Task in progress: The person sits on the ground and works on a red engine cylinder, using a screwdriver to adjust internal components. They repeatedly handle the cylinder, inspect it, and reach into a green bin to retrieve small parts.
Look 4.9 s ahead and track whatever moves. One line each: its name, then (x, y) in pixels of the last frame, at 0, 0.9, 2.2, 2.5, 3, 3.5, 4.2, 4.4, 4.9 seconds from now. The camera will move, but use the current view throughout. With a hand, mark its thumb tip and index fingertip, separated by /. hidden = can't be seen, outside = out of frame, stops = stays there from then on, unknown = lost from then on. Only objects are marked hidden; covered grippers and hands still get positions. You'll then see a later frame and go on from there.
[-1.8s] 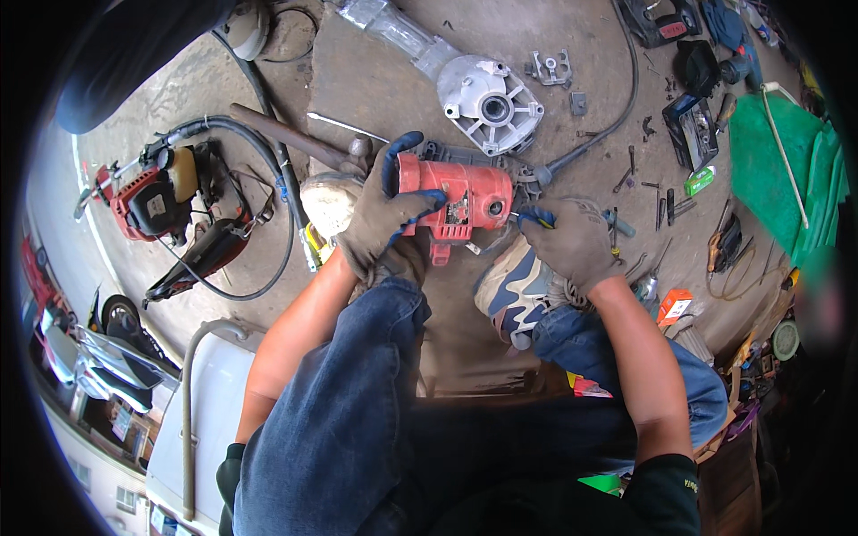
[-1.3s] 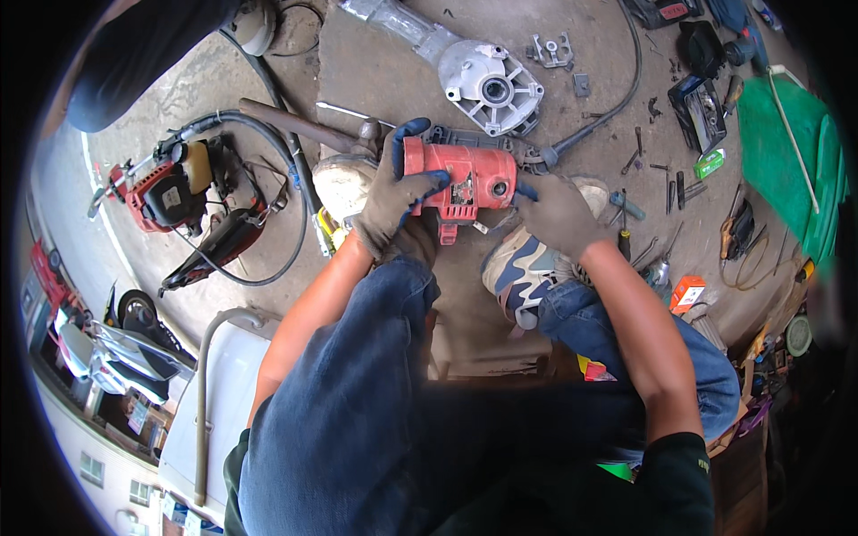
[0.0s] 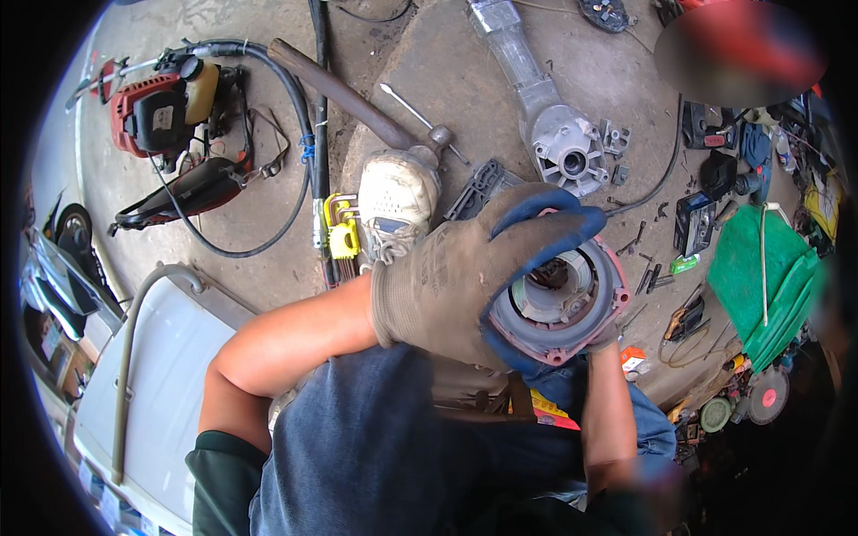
red cylindrical motor housing: (556, 288) (558, 292) (554, 301) (555, 301) (551, 307) (556, 301) (539, 300) (539, 300) (546, 288)
left hand: (526, 351)/(588, 215) (538, 360)/(581, 213) (522, 358)/(575, 223) (527, 360)/(584, 220) (517, 355)/(571, 222) (534, 351)/(574, 212) (527, 356)/(552, 205) stops

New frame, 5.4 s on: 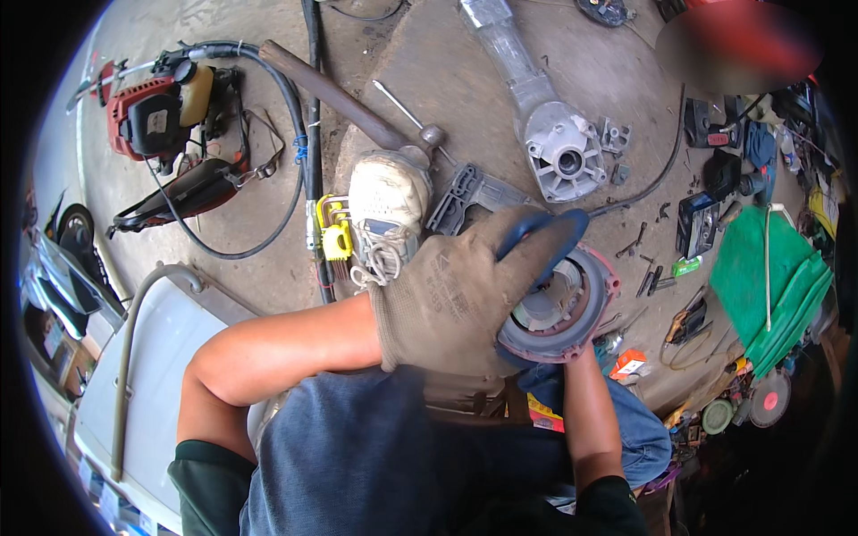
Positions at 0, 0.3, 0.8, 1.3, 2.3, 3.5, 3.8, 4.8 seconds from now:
red cylindrical motor housing: (552, 295) (551, 280) (546, 274) (555, 268) (570, 265) stops
left hand: (529, 343)/(571, 215) (530, 324)/(559, 200) (532, 323)/(576, 199) (541, 312)/(588, 203) (542, 312)/(573, 198) (548, 315)/(594, 202) (548, 314)/(596, 204) (558, 315)/(602, 212)

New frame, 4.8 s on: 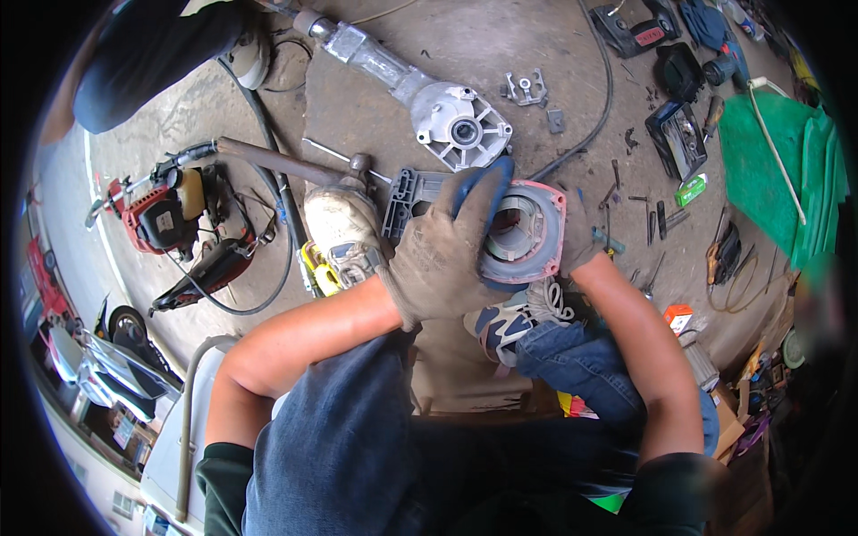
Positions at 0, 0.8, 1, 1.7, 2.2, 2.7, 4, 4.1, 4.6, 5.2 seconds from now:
red cylindrical motor housing: (517, 232) (513, 228) (513, 228) (506, 226) (500, 228) (503, 228) (514, 231) (513, 228) (512, 222) (523, 233)
black and yellow screwdriver: hidden (618, 252) (632, 249) (599, 216) (599, 217) (599, 218) (580, 203) (581, 202) (582, 207) (586, 214)
left hand: (513, 284)/(498, 161) (508, 284)/(486, 159) (508, 284)/(486, 159) (504, 281)/(475, 157) (499, 280)/(478, 160) (506, 280)/(477, 158) (506, 287)/(488, 160) (506, 287)/(488, 160) (504, 277)/(487, 154) (509, 282)/(506, 162)
right hand: (542, 202)/(509, 201) (615, 279)/(623, 268) (653, 260)/(644, 235) (630, 232)/(632, 202) (615, 229)/(621, 208) (614, 229)/(625, 211) (610, 218)/(594, 188) (611, 219)/(593, 186) (601, 222)/(587, 188) (603, 233)/(587, 200)

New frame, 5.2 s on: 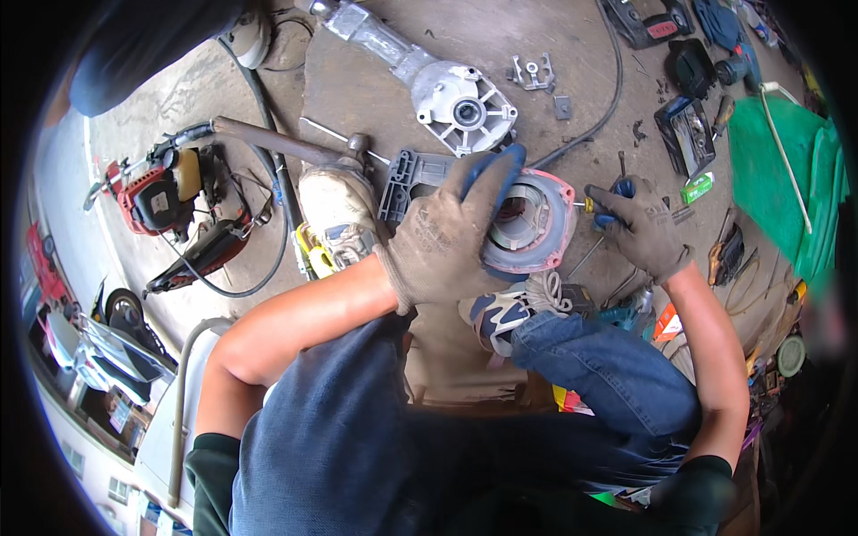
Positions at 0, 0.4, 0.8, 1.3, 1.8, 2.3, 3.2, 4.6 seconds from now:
red cylindrical motor housing: (526, 221) (520, 218) (506, 207) (512, 218) (531, 278) (510, 273) (512, 272) (503, 278)
black and yellow screwdriver: (591, 205) (593, 206) (628, 197) (619, 192) stops
left hand: (508, 271)/(511, 146) (510, 276)/(505, 148) (500, 265)/(483, 133) (495, 281)/(465, 140) (448, 354)/(423, 196) (434, 366)/(377, 197) (440, 352)/(390, 195) (436, 346)/(395, 190)
right hand: (607, 226)/(593, 191) (613, 229)/(594, 191) (629, 217)/(628, 186) (552, 185)/(520, 171) (563, 227)/(545, 197) (550, 245)/(553, 200) (533, 268)/(540, 224) (525, 266)/(525, 223)

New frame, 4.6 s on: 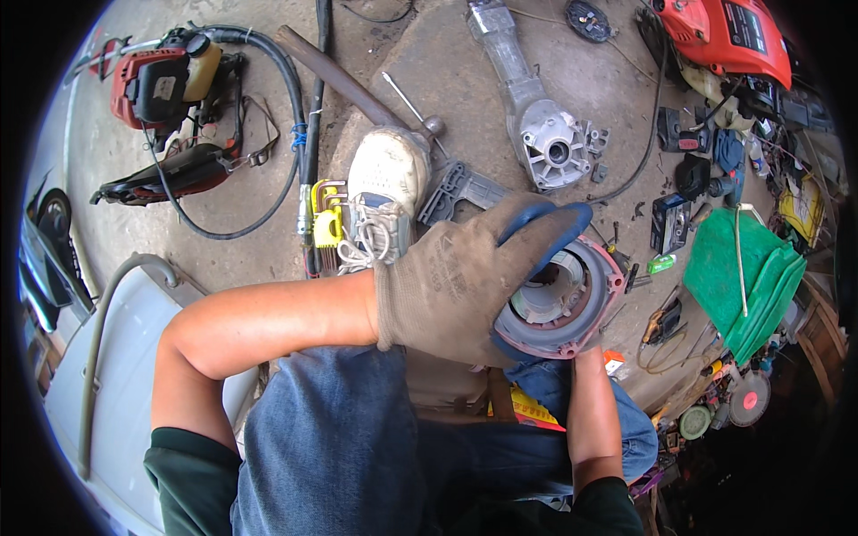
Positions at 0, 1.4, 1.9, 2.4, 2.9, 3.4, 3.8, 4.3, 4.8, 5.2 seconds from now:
red cylindrical motor housing: (555, 295) (548, 294) (544, 299) (546, 300) (529, 292) (525, 287) (528, 266) (522, 248) (534, 247) (558, 245)
left hand: (523, 340)/(571, 203) (513, 353)/(556, 204) (505, 340)/(559, 207) (504, 341)/(566, 214) (506, 345)/(554, 210) (503, 336)/(563, 208) (518, 310)/(567, 188) (508, 296)/(548, 177) (511, 297)/(537, 180) (531, 299)/(567, 171)
right hand: (543, 290)/(549, 254) (549, 283)/(545, 251) (550, 284)/(540, 255) (549, 282)/(537, 256) (538, 270)/(514, 251) (542, 270)/(514, 252) (554, 248)/(525, 228) (512, 264)/(519, 221) (599, 250)/(608, 231) (613, 258)/(622, 252)

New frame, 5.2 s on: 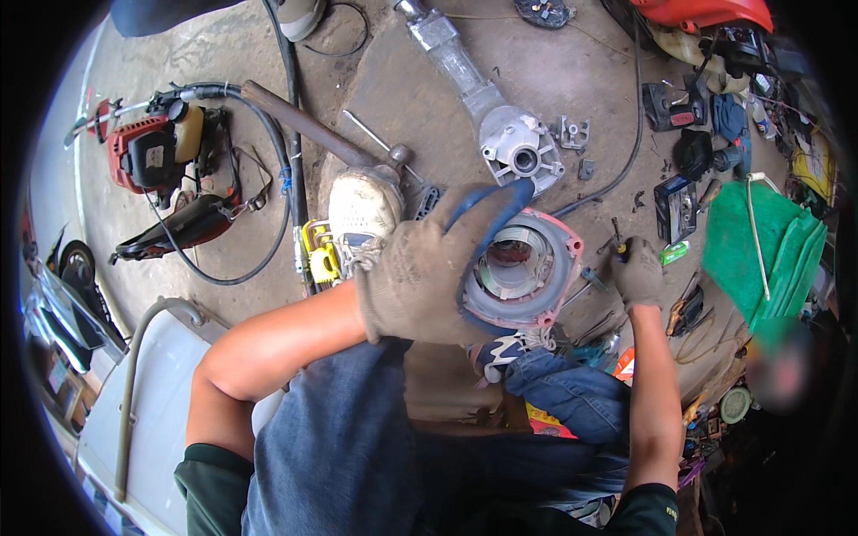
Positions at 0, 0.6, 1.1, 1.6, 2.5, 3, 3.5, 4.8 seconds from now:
red cylindrical motor housing: (519, 267) (502, 255) (481, 238) stops
black and yellow screwdriver: (622, 249) (615, 349) (547, 280) (494, 245) stops
left hand: (501, 323)/(516, 186) (484, 303)/(500, 179) (467, 289)/(477, 177) (473, 289)/(477, 174) (468, 292)/(473, 179) (461, 290)/(477, 177) (467, 293)/(474, 179) (469, 289)/(474, 176)
right hand: (619, 255)/(629, 247) (622, 386)/(627, 333) (569, 327)/(579, 276) (500, 268)/(514, 226) (493, 288)/(499, 244) (491, 286)/(496, 242) (489, 281)/(498, 240) (498, 272)/(503, 235)

